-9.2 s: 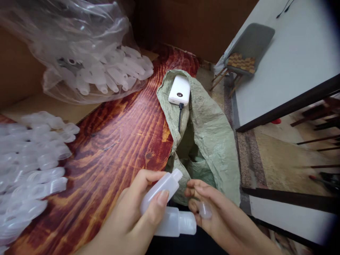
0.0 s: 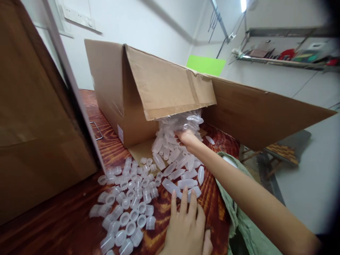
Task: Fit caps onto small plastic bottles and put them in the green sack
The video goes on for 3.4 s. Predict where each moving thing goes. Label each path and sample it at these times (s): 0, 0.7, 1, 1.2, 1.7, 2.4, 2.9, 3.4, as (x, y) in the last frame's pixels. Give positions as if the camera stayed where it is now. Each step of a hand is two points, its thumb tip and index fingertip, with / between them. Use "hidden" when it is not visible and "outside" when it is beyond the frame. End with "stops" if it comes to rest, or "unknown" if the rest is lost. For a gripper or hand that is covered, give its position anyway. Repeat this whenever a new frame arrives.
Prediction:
small translucent plastic bottle: hidden (214, 220) (217, 225) (223, 230) (224, 235) (232, 242) (234, 247) (235, 250)
left hand: (214, 231)/(202, 206) (214, 232)/(222, 217) (211, 229)/(217, 216) (209, 228)/(215, 214) (210, 229)/(217, 218) (219, 240)/(223, 223) (224, 248)/(227, 228) (227, 254)/(228, 229)
right hand: (170, 129)/(171, 132) (228, 225)/(223, 237) (227, 223)/(221, 231) (230, 222)/(221, 229) outside/(225, 234) (243, 253)/(238, 231) (245, 254)/(236, 244) outside/(236, 251)

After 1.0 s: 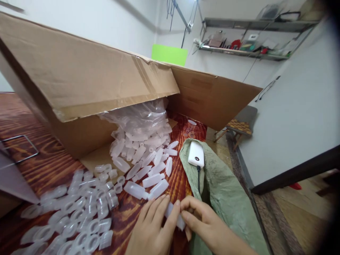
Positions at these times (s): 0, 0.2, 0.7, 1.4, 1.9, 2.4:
small translucent plastic bottle: (175, 215) (180, 217) (181, 222) (186, 226) (189, 230) (189, 233)
left hand: (169, 221)/(177, 204) (168, 220)/(176, 202) (168, 221)/(177, 207) (176, 229)/(180, 210) (180, 235)/(183, 214) (183, 240)/(184, 215)
right hand: (180, 210)/(180, 218) (184, 208)/(181, 215) (192, 238)/(182, 220) (196, 232)/(190, 215) (198, 233)/(191, 226) (197, 236)/(191, 233)

